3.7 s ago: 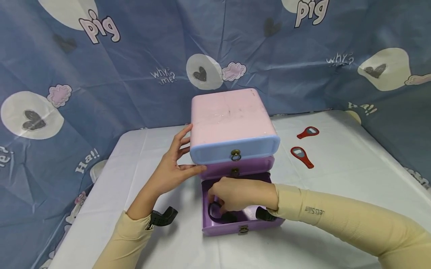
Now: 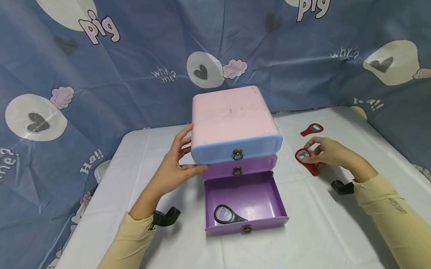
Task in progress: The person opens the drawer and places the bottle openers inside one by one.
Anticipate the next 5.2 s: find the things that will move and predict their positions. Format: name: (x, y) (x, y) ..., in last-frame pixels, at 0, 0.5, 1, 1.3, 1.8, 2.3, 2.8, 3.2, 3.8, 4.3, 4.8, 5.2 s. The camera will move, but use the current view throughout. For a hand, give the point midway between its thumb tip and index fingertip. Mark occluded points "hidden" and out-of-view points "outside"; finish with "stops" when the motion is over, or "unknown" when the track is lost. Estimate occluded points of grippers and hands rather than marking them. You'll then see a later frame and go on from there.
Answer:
red bottle opener: (306, 160) (312, 161) (306, 166) (296, 172) (277, 179) (266, 188) (259, 193) (254, 198) (249, 202) (246, 204) (240, 205) (241, 206)
right hand: (300, 155) (305, 156) (299, 161) (289, 165) (270, 174) (257, 182) (249, 186) (242, 192) (238, 197) (237, 198) (237, 200) (245, 190)

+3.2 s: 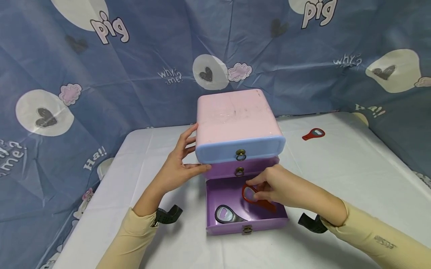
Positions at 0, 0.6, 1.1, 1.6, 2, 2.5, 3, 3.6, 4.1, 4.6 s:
red bottle opener: (257, 198) (251, 202) (249, 205) (242, 206) stops
right hand: (245, 192) (240, 198) (239, 198) (238, 200) (247, 191) (288, 150) (317, 129) (306, 137) (309, 139) (312, 141)

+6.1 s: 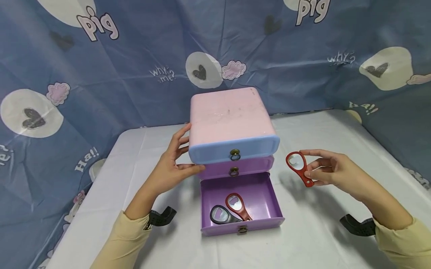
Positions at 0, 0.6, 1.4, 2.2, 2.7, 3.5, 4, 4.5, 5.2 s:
red bottle opener: (299, 167) (285, 183) (275, 188) (268, 191) (264, 194) (257, 202) stops
right hand: (297, 164) (282, 178) (274, 184) (263, 188) (256, 193) (253, 195) (247, 209) (240, 249) (242, 257)

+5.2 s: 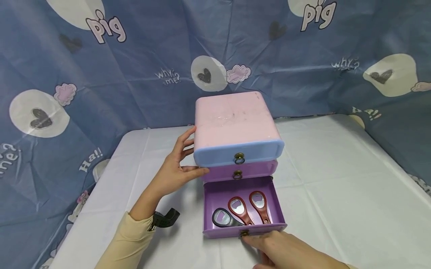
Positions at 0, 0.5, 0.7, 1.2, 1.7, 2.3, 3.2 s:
black bottle opener: (226, 220) (226, 220) (226, 220) (227, 210) (223, 196) hidden hidden
red bottle opener: (240, 211) (240, 211) (240, 211) (240, 202) (238, 190) hidden hidden
red bottle opener: (259, 205) (259, 205) (259, 205) (258, 196) (257, 186) hidden hidden
purple plastic drawer: (243, 208) (243, 208) (243, 208) (243, 201) (241, 194) (239, 186) (238, 185)
right hand: (246, 260) (244, 251) (242, 247) (242, 233) (239, 217) (235, 202) unknown

